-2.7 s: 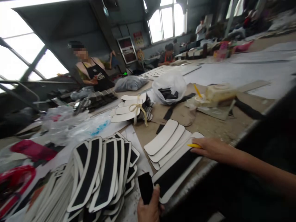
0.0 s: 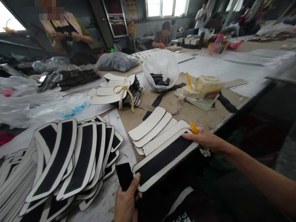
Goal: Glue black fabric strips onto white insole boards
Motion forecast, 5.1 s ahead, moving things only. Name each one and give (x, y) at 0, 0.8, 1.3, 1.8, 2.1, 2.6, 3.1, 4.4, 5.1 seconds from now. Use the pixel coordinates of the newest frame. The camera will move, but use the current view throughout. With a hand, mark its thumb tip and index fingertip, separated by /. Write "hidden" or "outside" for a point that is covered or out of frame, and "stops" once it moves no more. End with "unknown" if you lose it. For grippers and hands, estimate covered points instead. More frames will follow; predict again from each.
yellow glue brush: (197, 134) (198, 134) (191, 134) (191, 134) (191, 134) (191, 133) (190, 134) (187, 137) (191, 139)
white insole board with black strip: (165, 159) (168, 154) (162, 156) (161, 157) stops
left hand: (140, 173)/(136, 185) (136, 170)/(137, 175) (138, 169)/(134, 176) (138, 170)/(134, 175) (138, 169)/(134, 174) (137, 169)/(134, 174) (135, 170)/(132, 176) (135, 172)/(133, 178) (135, 172)/(132, 176)
right hand: (183, 135)/(188, 139) (183, 135)/(184, 138) (179, 136)/(186, 140) (179, 138)/(188, 139) (179, 138)/(188, 139) (179, 138)/(185, 139) (179, 136)/(180, 139) (176, 142)/(180, 144) (179, 135)/(187, 141)

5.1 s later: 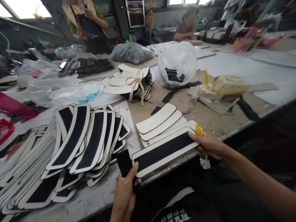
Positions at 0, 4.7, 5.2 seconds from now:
yellow glue brush: (201, 141) (231, 83) (184, 146)
bunch of black fabric strips: (124, 163) hidden (145, 156)
white insole board with black strip: (165, 152) hidden (60, 145)
white insole board: (172, 131) (172, 131) (175, 145)
right hand: (188, 134)/(196, 142) (232, 79)/(229, 82) (184, 141)/(181, 143)

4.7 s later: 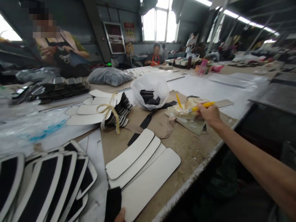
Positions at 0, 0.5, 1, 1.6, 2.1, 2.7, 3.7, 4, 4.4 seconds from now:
yellow glue brush: (200, 107) (162, 203) (173, 187) (189, 178) outside (195, 199) outside outside outside
white insole board: (149, 184) (160, 187) (155, 190) (153, 193) (154, 192) (158, 190) stops
right hand: (200, 104)/(198, 106) (160, 196)/(158, 196) (169, 185)/(169, 184) (186, 179)/(181, 175) outside (191, 193)/(182, 195) outside outside outside

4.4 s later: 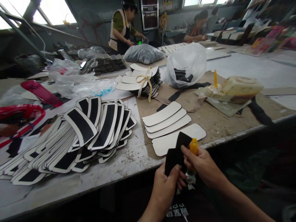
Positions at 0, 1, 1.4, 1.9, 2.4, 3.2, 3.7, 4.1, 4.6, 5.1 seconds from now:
yellow glue brush: (193, 155) (162, 140) (160, 140) (159, 140) (159, 140) (199, 131) (194, 130) (194, 130) (202, 126) (197, 128)
bunch of black fabric strips: (172, 162) (146, 142) (147, 141) (149, 138) (150, 138) (142, 143) stops
white insole board: (178, 139) (178, 139) (178, 139) (178, 139) (178, 139) (171, 142) stops
black fabric strip: (183, 146) (161, 146) (161, 145) (161, 146) (161, 146) (171, 143) (169, 144) (170, 143) stops
left hand: (179, 164)/(181, 170) (156, 148)/(153, 150) (156, 145)/(152, 153) (157, 143)/(153, 152) (157, 142)/(153, 152) (151, 146)/(145, 158) stops
right hand: (181, 147)/(187, 155) (162, 143)/(165, 145) (162, 143)/(164, 143) (161, 142)/(162, 142) (161, 142)/(162, 142) (194, 134)/(196, 137) (190, 131)/(194, 132) (189, 132)/(193, 133) (195, 126)/(196, 130) (190, 129)/(193, 133)

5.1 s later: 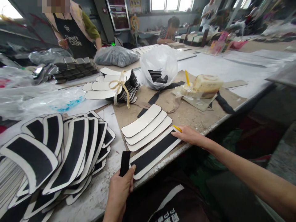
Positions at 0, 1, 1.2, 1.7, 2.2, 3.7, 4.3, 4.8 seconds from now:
yellow glue brush: (179, 129) (176, 127) (176, 127) (178, 127) (184, 132) (179, 130) (177, 132) (173, 128)
bunch of black fabric strips: (125, 163) (125, 162) (125, 162) (121, 163) (110, 167) (89, 174) (83, 176) (87, 177)
white insole board: (156, 152) (156, 151) (155, 152) (154, 151) (156, 147) (145, 146) (139, 150) (140, 147)
black fabric strip: (156, 152) (153, 151) (153, 152) (152, 151) (152, 149) (143, 148) (138, 150) (137, 148)
left hand: (135, 164)/(130, 177) (135, 164)/(130, 175) (134, 163)/(130, 175) (132, 163)/(126, 182) (125, 168)/(117, 183) (107, 170)/(102, 178) (104, 170)/(97, 179) (98, 170)/(100, 183)
right hand: (172, 133)/(176, 136) (170, 130)/(173, 132) (170, 130)/(174, 133) (169, 130)/(176, 133) (172, 128)/(177, 131) (164, 129)/(172, 133) (163, 127)/(170, 132) (159, 128)/(170, 133)

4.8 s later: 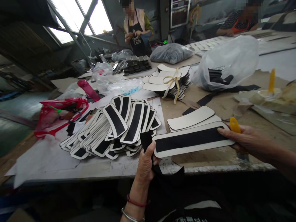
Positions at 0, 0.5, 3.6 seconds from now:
yellow glue brush: (238, 136) (212, 133) (260, 126)
bunch of black fabric strips: (147, 142) (132, 141) (170, 142)
white insole board: (192, 139) (174, 133) (124, 112)
black fabric strip: (191, 139) (173, 133) (124, 112)
left hand: (156, 141)/(153, 151) (144, 143)/(139, 155) (180, 147)/(173, 156)
right hand: (218, 130)/(230, 140) (200, 117)/(206, 125) (243, 127)/(250, 131)

